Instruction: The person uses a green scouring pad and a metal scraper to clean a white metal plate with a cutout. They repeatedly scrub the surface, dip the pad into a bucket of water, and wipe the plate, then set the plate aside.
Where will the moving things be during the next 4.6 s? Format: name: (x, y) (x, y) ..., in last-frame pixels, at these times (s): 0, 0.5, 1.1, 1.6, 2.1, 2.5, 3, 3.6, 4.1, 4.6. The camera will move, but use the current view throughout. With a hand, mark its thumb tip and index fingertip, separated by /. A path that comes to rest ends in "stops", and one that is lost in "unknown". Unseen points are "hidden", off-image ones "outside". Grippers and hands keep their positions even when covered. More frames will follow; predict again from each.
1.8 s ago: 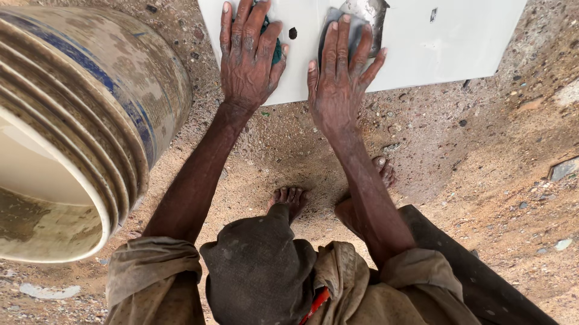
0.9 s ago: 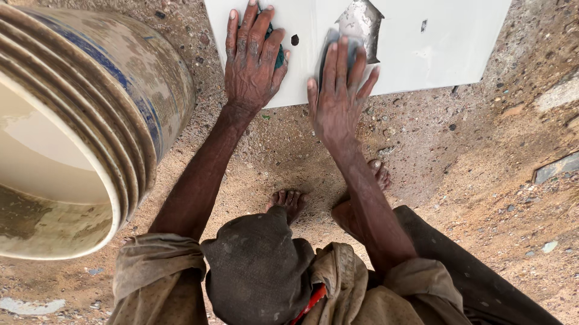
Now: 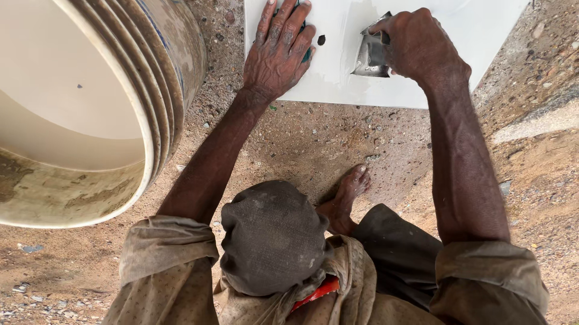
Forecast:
grey flexible scraper sheet: (378, 48) (383, 59) (375, 55) (378, 54) (398, 51) (352, 39) (354, 29) (351, 36) (350, 35) (347, 39)
right hand: (388, 58)/(376, 34) (398, 60)/(387, 44) (381, 61)/(375, 37) (388, 56)/(376, 42) (407, 65)/(410, 36) (320, 67)/(350, 41) (327, 47)/(356, 26) (330, 45)/(357, 21) stops

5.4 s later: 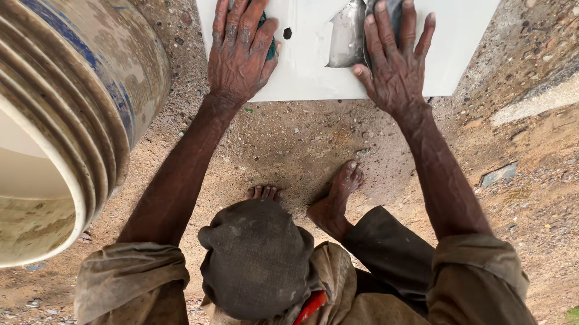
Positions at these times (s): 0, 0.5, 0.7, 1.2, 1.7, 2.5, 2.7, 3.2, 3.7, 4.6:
grey flexible scraper sheet: (384, 22) (378, 71) (381, 49) (392, 24) (390, 32) (390, 24) (382, 3) outside (392, 46) (418, 38)
green scouring pad: (262, 34) (264, 33) (263, 34) (261, 32) (263, 31) (264, 33) (262, 32) (260, 29) (263, 22) (228, 20)
left hand: (269, 48)/(271, 27) (266, 48)/(268, 22) (269, 47)/(270, 21) (266, 47)/(268, 19) (266, 41)/(265, 17) (274, 47)/(270, 15) (271, 39)/(266, 16) (284, 44)/(268, 15) (287, 36)/(269, 8) outside
right hand: (354, 78)/(371, 33) (355, 101)/(357, 58) (358, 90)/(362, 46) (368, 79)/(374, 39) (368, 67)/(368, 29) (375, 59)/(363, 21) (374, 53)/(361, 18) (379, 47)/(362, 19) (397, 83)/(379, 58) (443, 42)/(436, 25)

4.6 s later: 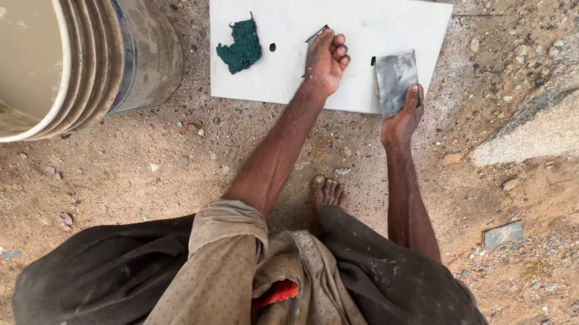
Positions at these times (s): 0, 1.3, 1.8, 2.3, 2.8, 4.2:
grey flexible scraper sheet: (396, 81) (346, 64) (350, 68) (349, 98) (349, 95) (360, 53)
green scouring pad: (241, 47) (259, 46) (260, 45) (262, 48) (266, 52) hidden
left hand: (331, 20)/(335, 13) (276, 47)/(264, 28) (276, 51)/(264, 32) (278, 53)/(266, 34) (279, 51)/(267, 32) (283, 52)/(272, 34)
right hand: (415, 83)/(411, 74) (341, 100)/(334, 66) (348, 108)/(342, 79) (337, 129)/(338, 90) (361, 127)/(359, 94) (371, 57)/(363, 50)

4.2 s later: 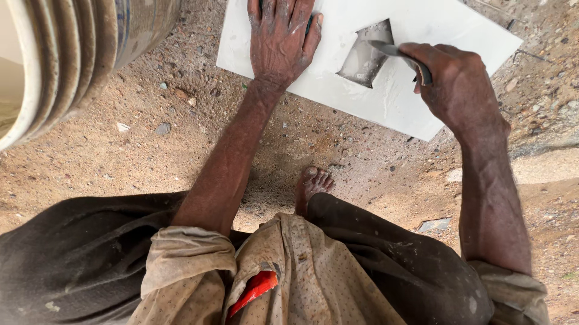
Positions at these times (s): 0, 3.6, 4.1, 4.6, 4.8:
grey flexible scraper sheet: (403, 56) (366, 79) (368, 74) (408, 66) (363, 71)
right hand: (412, 66)/(408, 54) (373, 82)/(372, 75) (377, 77)/(372, 66) (416, 67)/(411, 50) (365, 92)/(374, 61)

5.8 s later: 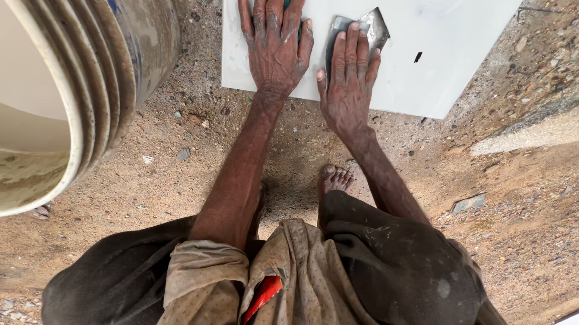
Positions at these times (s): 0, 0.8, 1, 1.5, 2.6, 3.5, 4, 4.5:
grey flexible scraper sheet: (342, 42) (371, 46) (369, 45) (372, 43) (371, 44) stops
green scouring pad: (288, 14) (279, 9) (277, 8) (277, 9) (271, 20) stops
right hand: (322, 86)/(340, 54) (383, 47)/(370, 26) (383, 47)/(371, 28) (383, 37)/(371, 22) (385, 38)/(381, 20) (381, 31)/(382, 31) (377, 28)/(376, 16) (384, 30)/(380, 20)

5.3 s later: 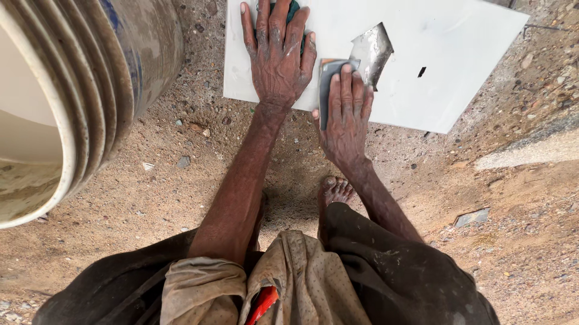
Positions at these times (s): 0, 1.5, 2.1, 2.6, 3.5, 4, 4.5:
grey flexible scraper sheet: (335, 83) (365, 62) (366, 63) (375, 60) (398, 50) (375, 62) (368, 65)
green scouring pad: (286, 14) (285, 27) (289, 17) (290, 20) (279, 28) (288, 18) (285, 20)
right hand: (318, 96)/(343, 63) (376, 67)/(368, 46) (382, 58)/(370, 41) (382, 54)/(372, 38) (413, 59)/(401, 38) (393, 72)/(377, 55) (394, 75)/(374, 60)

